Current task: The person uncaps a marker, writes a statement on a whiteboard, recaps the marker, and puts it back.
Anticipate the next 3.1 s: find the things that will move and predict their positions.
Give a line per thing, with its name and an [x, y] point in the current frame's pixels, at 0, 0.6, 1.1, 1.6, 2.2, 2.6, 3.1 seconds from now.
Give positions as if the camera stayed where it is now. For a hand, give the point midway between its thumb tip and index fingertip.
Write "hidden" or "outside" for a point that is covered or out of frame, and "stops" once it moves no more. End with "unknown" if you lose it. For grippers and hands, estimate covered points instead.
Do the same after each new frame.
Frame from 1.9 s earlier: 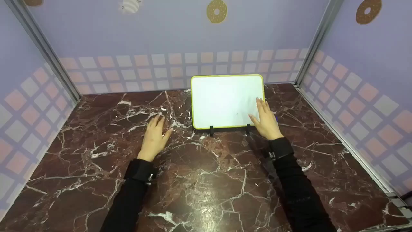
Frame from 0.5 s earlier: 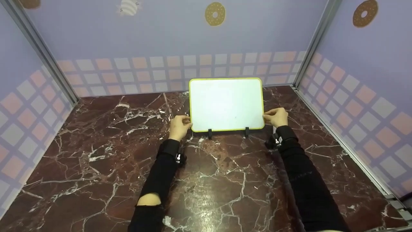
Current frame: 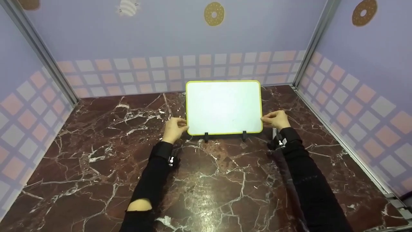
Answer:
yellow-framed whiteboard with black feet: [224, 108] [210, 115] [203, 118] stops
white marker with blue end: [274, 133] [274, 133] [274, 133] [274, 133] [273, 132] [275, 132] [264, 107]
blue marker cap: [274, 121] [274, 121] [274, 121] [273, 121] [273, 120] [273, 121] [260, 91]
left hand: [186, 122] [170, 132] [162, 136] [154, 124] [145, 117] stops
right hand: [260, 117] [248, 124] [241, 127] [248, 118] [272, 123] [272, 123] [261, 103]

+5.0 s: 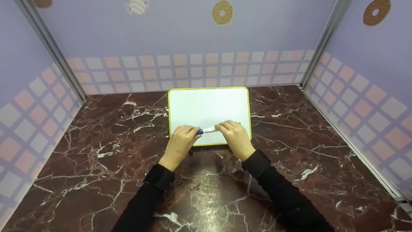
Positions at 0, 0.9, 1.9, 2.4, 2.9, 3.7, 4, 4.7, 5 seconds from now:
white marker with blue end: [220, 128] [222, 125] [221, 126] [218, 130] [213, 133] [213, 130] [214, 129] [203, 114] [197, 115]
blue marker cap: [199, 132] [152, 135] [151, 143] [150, 148] [150, 148] [150, 148] [150, 148] hidden hidden
left hand: [198, 129] [149, 133] [156, 127] [203, 131] [205, 136] [205, 132] [202, 128] [168, 120] [168, 123]
right hand: [215, 125] [220, 122] [219, 123] [212, 128] [207, 132] [211, 124] [212, 125] [194, 110] [189, 111]

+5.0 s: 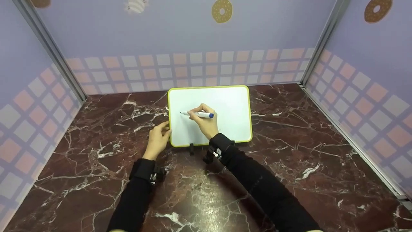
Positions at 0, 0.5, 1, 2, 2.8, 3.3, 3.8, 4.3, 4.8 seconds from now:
white marker with blue end: [198, 114] [195, 113] [195, 121] [199, 115] [199, 120] [203, 119] [203, 117] [209, 119] [209, 112]
right hand: [189, 110] [186, 110] [187, 119] [191, 112] [191, 117] [195, 115] [195, 114] [201, 116] [201, 109]

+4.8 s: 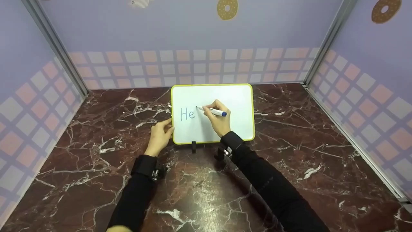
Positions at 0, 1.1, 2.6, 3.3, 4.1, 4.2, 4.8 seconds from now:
white marker with blue end: [212, 110] [217, 109] [223, 114] [226, 112] [235, 111] [235, 111] [239, 110]
right hand: [204, 106] [209, 105] [217, 109] [220, 107] [229, 107] [229, 108] [233, 106]

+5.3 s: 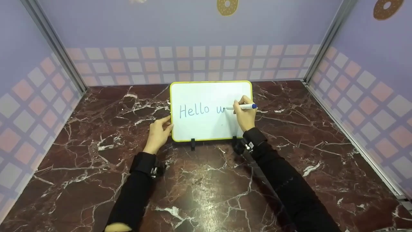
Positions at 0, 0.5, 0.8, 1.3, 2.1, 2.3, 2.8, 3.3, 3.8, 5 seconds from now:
white marker with blue end: [241, 107] [246, 107] [245, 107] [245, 109] [250, 107] [251, 107] [253, 106] [256, 104] [256, 108] [264, 106]
right hand: [235, 103] [241, 102] [239, 103] [239, 104] [245, 102] [246, 103] [248, 102] [249, 98] [251, 104] [258, 101]

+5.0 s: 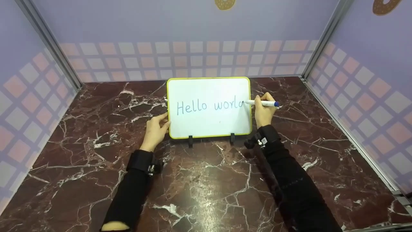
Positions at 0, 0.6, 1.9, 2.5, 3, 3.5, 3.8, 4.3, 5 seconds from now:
white marker with blue end: [262, 102] [262, 104] [266, 103] [267, 105] [272, 101] [285, 103] [293, 106] [294, 106] [279, 101]
blue marker cap: hidden hidden hidden hidden hidden hidden hidden [146, 133] [179, 114]
left hand: [168, 114] [167, 114] [168, 114] [167, 115] [167, 114] [166, 113] [147, 126] [145, 134] [181, 110]
right hand: [256, 98] [257, 100] [262, 99] [261, 101] [267, 96] [281, 97] [288, 99] [290, 99] [275, 94]

